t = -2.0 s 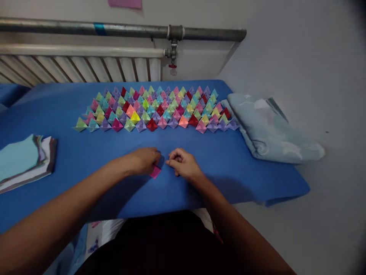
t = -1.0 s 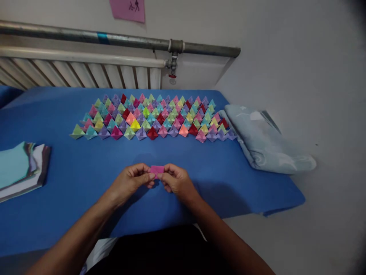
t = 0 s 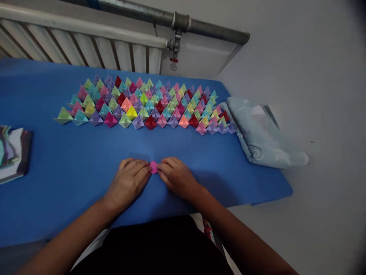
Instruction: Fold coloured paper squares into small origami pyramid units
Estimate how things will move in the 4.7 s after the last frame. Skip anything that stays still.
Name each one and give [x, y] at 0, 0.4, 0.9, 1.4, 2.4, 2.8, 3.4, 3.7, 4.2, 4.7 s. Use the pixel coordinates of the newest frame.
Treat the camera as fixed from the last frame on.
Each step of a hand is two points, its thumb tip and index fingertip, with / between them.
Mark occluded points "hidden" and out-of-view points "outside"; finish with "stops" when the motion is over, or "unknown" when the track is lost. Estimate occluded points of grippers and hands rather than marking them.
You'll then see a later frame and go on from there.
left hand: [150, 172]/[154, 170] [151, 168]/[152, 169] [153, 164]/[154, 168] [151, 163]/[151, 167] [150, 169]/[155, 166] [147, 169]/[150, 169] [145, 169]/[147, 171] [144, 171]/[148, 170] [141, 174]/[148, 173] [142, 175]/[148, 171]
right hand: [159, 171]/[155, 169] [157, 166]/[157, 169] [158, 163]/[158, 167] [158, 163]/[159, 166] [162, 164]/[161, 166] [155, 165]/[153, 167] stops

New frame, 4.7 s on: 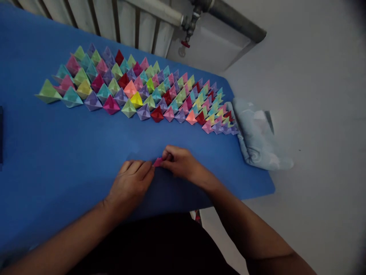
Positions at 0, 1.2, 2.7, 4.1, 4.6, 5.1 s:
magenta origami paper: [158, 163] [163, 167] [149, 142] [145, 130] [149, 139] [148, 142]
left hand: [151, 172]/[156, 168] [159, 162]/[161, 165] [148, 135]/[147, 140] [144, 126]/[143, 126] [150, 134]/[150, 134] [149, 136]/[149, 136]
right hand: [160, 162]/[164, 162] [165, 162]/[164, 166] [152, 140]/[150, 141] [153, 138]/[153, 140] [153, 136]/[150, 140] [151, 137]/[149, 141]

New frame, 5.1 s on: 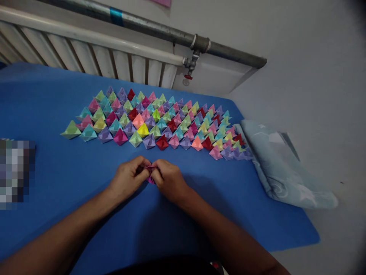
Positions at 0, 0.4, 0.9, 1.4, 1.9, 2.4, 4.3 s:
magenta origami paper: [151, 175] [146, 163] [150, 173] [152, 171] [153, 174] [152, 177] [152, 173]
left hand: [151, 170]/[151, 168] [148, 162]/[146, 157] [148, 167]/[153, 163] [149, 165]/[152, 167] [150, 167]/[149, 172] [149, 167]/[150, 172] [149, 169]/[143, 172]
right hand: [154, 169]/[152, 173] [154, 169]/[154, 164] [160, 170]/[153, 171] [155, 169]/[152, 165] [156, 167]/[153, 171] [157, 168]/[152, 170] [151, 182]/[153, 179]

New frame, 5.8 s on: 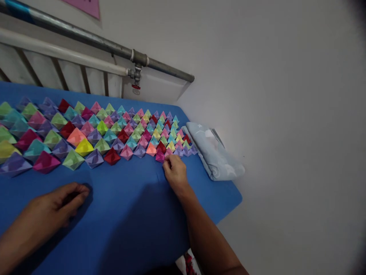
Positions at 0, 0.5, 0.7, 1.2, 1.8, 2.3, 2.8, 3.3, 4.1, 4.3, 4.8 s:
magenta origami paper: [160, 157] [159, 157] [161, 158] [119, 187] [107, 206] [108, 205] [108, 206] [107, 203] [106, 201] [96, 207] [116, 194]
right hand: [166, 161]/[162, 162] [172, 161]/[168, 160] [165, 163]/[162, 158] [131, 194]/[127, 198] [117, 194]/[113, 189] [114, 197]/[108, 190] [112, 197]/[107, 188] [109, 195]/[106, 185] [113, 192]/[110, 187] [111, 211]/[108, 212] [121, 203]/[117, 205]

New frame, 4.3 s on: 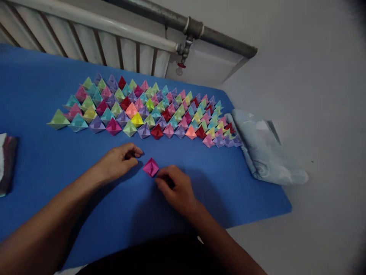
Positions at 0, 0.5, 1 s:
magenta origami paper: [151, 168] [164, 163] [206, 141]
left hand: [141, 159]/[144, 154] [142, 156]/[140, 153] [139, 151]/[138, 151]
right hand: [160, 175]/[158, 175] [167, 171]/[163, 172] [209, 145]/[204, 146]

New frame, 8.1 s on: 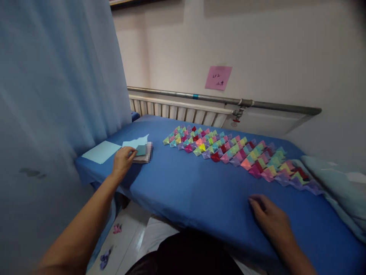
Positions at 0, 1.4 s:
light blue paper sheet: [136, 143] [209, 207]
left hand: [135, 150]/[137, 152] [192, 210]/[197, 195]
right hand: [250, 197]/[248, 199] [233, 233]/[224, 226]

